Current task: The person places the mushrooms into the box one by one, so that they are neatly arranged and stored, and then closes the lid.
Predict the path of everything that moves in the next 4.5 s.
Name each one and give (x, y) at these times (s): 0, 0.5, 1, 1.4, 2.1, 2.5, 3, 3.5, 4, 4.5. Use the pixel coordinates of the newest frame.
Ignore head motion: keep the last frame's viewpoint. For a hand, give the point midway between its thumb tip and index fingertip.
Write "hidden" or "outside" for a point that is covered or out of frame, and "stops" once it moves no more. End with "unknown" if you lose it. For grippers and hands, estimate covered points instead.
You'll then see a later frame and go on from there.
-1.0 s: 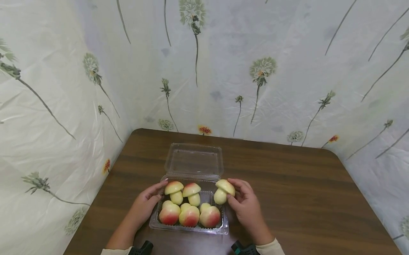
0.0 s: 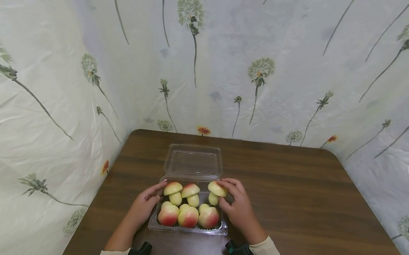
right hand: (226, 188) (223, 191) (221, 192) (220, 193) (219, 193) (218, 193) (217, 195) (218, 195) (221, 194) (231, 189)

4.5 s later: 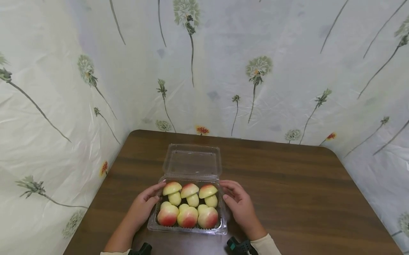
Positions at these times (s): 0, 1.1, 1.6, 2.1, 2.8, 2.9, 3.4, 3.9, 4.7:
left hand: (172, 187) (172, 187) (172, 187) (172, 186) (165, 184) (163, 188) (161, 209) (162, 222) (163, 217)
right hand: (230, 188) (240, 171) (237, 164) (234, 163) (228, 188) (228, 192) (230, 202) (227, 201) (226, 202)

